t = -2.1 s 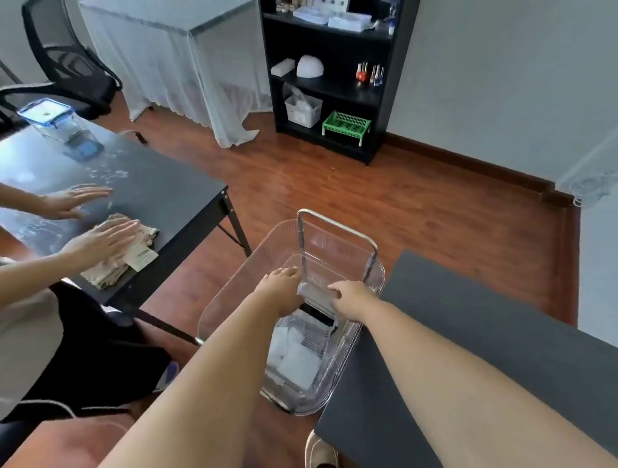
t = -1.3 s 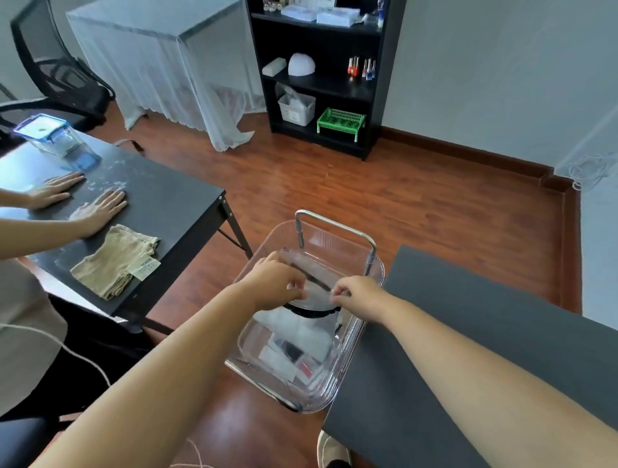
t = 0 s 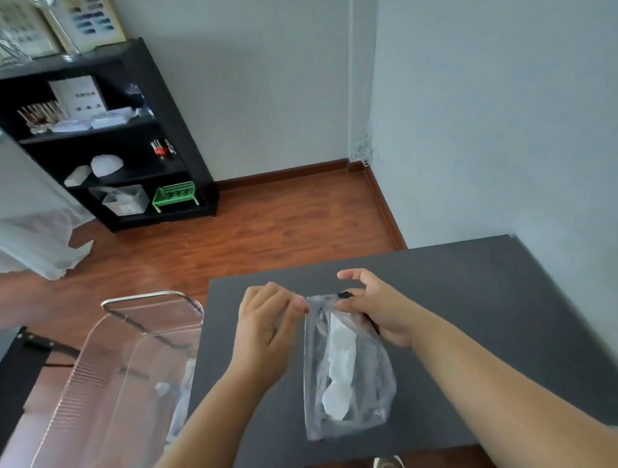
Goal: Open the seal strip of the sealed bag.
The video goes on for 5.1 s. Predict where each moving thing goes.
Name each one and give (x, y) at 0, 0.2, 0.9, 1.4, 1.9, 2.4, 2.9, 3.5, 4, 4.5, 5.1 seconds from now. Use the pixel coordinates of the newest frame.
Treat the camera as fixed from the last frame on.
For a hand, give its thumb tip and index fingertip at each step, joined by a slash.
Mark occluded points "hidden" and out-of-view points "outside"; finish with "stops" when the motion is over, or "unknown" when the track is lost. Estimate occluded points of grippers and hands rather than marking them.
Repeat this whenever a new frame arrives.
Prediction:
clear zip bag with black seal strip and white cotton pads: (346, 369) (384, 392) (406, 374) (372, 336) (387, 357) (402, 391) (413, 407) (391, 402) (381, 391) (381, 381) (399, 392)
left hand: (299, 294)/(306, 311) (326, 303)/(341, 322) (371, 352)/(346, 354) (334, 313)/(330, 312) (345, 315)/(347, 315) (384, 336)/(383, 333) (401, 361)/(395, 349) (369, 349)/(370, 344) (374, 341)/(372, 344) (370, 339)/(375, 331) (349, 323)/(361, 308)
right hand: (336, 308)/(337, 281) (352, 335)/(343, 298) (371, 345)/(383, 335) (386, 323)/(390, 322) (385, 331)/(389, 321) (386, 345)/(390, 325) (404, 354)/(412, 344) (421, 365)/(423, 362) (396, 357)/(394, 347) (397, 357)/(403, 346) (399, 348)/(417, 350)

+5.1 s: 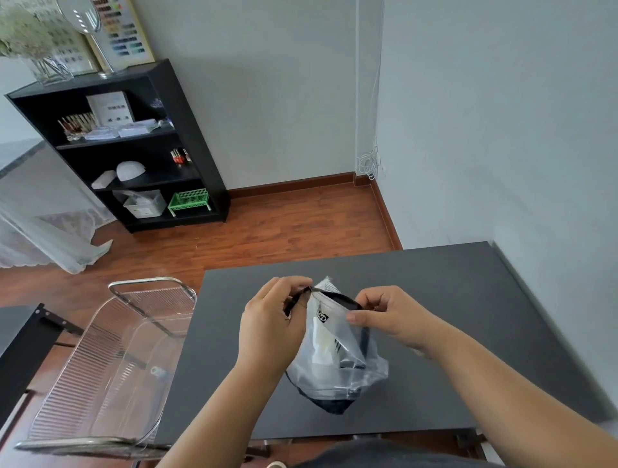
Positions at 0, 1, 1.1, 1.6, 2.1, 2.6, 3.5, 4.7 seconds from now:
clear zip bag with black seal strip and white cotton pads: (334, 352) (351, 357) (353, 346) (356, 349) (339, 345) (361, 315) (356, 330) (363, 321)
left hand: (303, 296)/(311, 282) (327, 315)/(331, 310) (323, 310)/(327, 309) (341, 324)/(346, 308) (325, 297)/(331, 297) (377, 339)/(357, 285) (349, 278)/(346, 266) (327, 317)/(318, 306)
right hand: (342, 319)/(358, 322) (350, 314)/(350, 314) (350, 306)/(355, 308) (364, 312)/(366, 313) (371, 322)/(385, 323) (380, 290)/(387, 293) (373, 299)/(364, 299) (400, 275)/(397, 282)

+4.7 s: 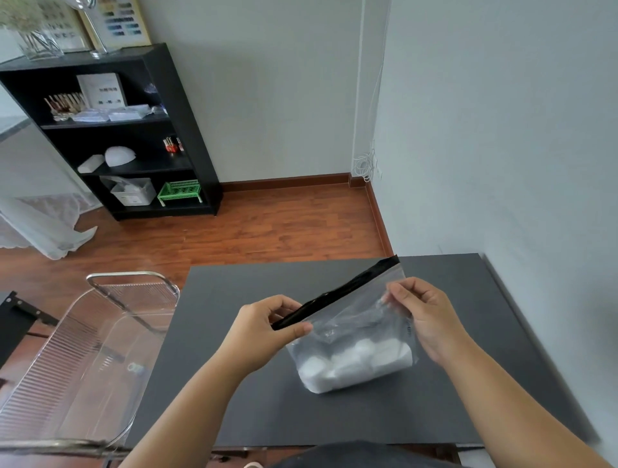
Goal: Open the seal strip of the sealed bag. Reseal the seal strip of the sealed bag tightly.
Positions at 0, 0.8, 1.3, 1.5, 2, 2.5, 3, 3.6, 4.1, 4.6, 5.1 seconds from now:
clear zip bag with black seal strip and white cotton pads: (350, 333) (336, 314) (344, 316) (346, 316) (348, 305) (336, 325) (314, 327) (318, 326) (322, 326) (325, 317) (319, 314)
left hand: (313, 327)/(304, 314) (306, 304)/(305, 298) (312, 313)/(303, 298) (306, 321)/(300, 318) (305, 332)/(296, 338) (308, 297)/(304, 288) (285, 279)/(284, 283) (303, 288)/(300, 291) (312, 286)/(308, 287) (291, 281)/(300, 288) (262, 270)/(271, 279)
right hand: (391, 287)/(387, 294) (354, 279)/(352, 281) (334, 256)/(333, 257) (342, 251)/(340, 254) (364, 236)/(361, 237) (324, 265)/(323, 263) (334, 299)/(344, 301) (327, 292)/(333, 295) (318, 291)/(323, 290) (364, 298)/(370, 300) (398, 288)/(403, 291)

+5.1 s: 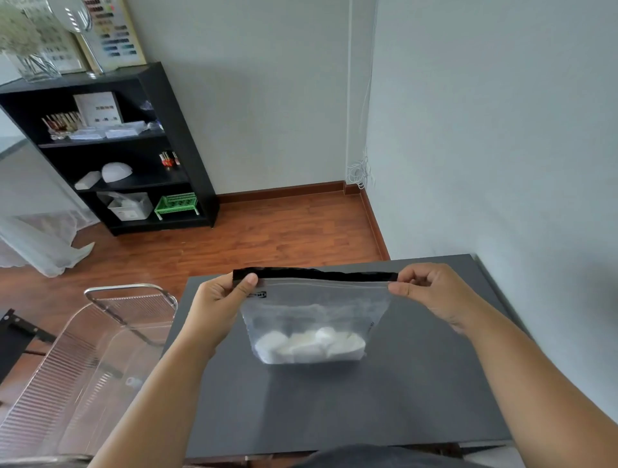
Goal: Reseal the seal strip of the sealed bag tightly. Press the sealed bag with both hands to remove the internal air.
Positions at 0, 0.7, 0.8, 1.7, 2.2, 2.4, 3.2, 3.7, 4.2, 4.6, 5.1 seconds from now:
clear zip bag with black seal strip and white cotton pads: (313, 317) (316, 315) (320, 316) (319, 327) (317, 324) (319, 327) (316, 333) (324, 332) (326, 339) (325, 346) (323, 346)
left hand: (256, 276)/(265, 284) (317, 280)/(316, 283) (321, 284)/(319, 287) (328, 293)/(329, 296) (297, 297)/(296, 298) (301, 298)/(300, 301) (305, 303)/(308, 303) (274, 313)/(270, 315) (242, 307)/(258, 316) (290, 316)/(273, 293) (319, 352)/(307, 326)
right hand: (388, 288)/(394, 291) (353, 285)/(356, 285) (355, 285)/(363, 289) (338, 298)/(342, 295) (348, 294)/(349, 290) (322, 295)/(323, 292) (319, 300)/(321, 304) (353, 298)/(359, 298) (394, 284)/(390, 300) (371, 296)/(380, 278) (333, 352)/(333, 321)

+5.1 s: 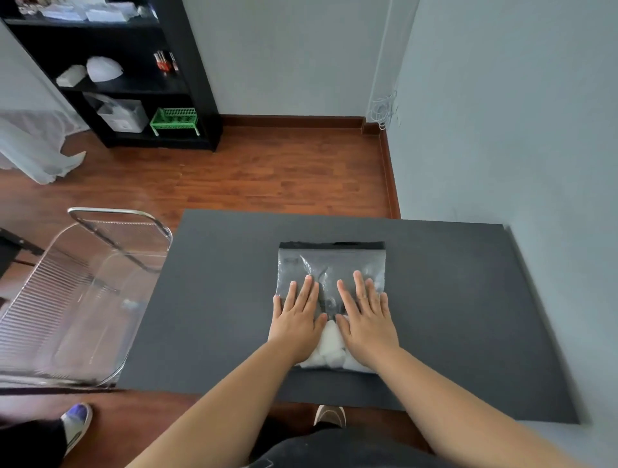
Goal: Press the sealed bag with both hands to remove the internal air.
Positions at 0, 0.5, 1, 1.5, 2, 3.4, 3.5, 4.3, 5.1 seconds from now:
left hand: (324, 310)/(313, 280) (321, 312)/(314, 280) (323, 310)/(316, 280) (323, 309)/(316, 279) (322, 308)/(316, 278) (321, 307)/(316, 281) (321, 308)/(315, 281) (319, 294)/(311, 267) (324, 285)/(322, 259)
right hand: (339, 312)/(343, 280) (340, 315)/(349, 282) (340, 314)/(348, 281) (341, 313)/(348, 281) (340, 312)/(347, 280) (339, 312)/(343, 284) (339, 312)/(343, 284) (345, 294)/(347, 266) (340, 288)/(346, 260)

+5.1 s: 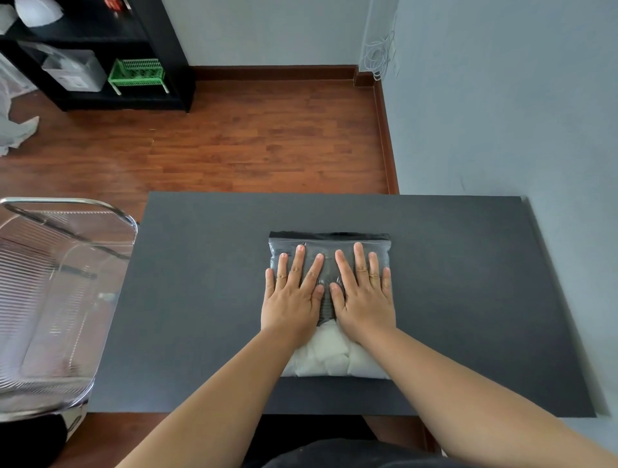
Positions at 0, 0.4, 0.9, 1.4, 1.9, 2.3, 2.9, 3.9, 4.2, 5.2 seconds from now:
left hand: (318, 282)/(315, 251) (319, 283)/(315, 253) (320, 284)/(316, 256) (320, 287)/(316, 259) (320, 287)/(316, 259) (320, 287)/(317, 258) (320, 287)/(316, 258) (317, 289)/(322, 262) (305, 287)/(305, 256) (319, 270)/(316, 243)
right hand: (337, 282)/(343, 249) (337, 282)/(343, 251) (337, 283)/(341, 253) (337, 286)/(340, 256) (337, 286)/(340, 255) (336, 287)/(341, 255) (336, 288)/(342, 255) (332, 293)/(345, 260) (357, 288)/(364, 256) (337, 271)/(341, 242)

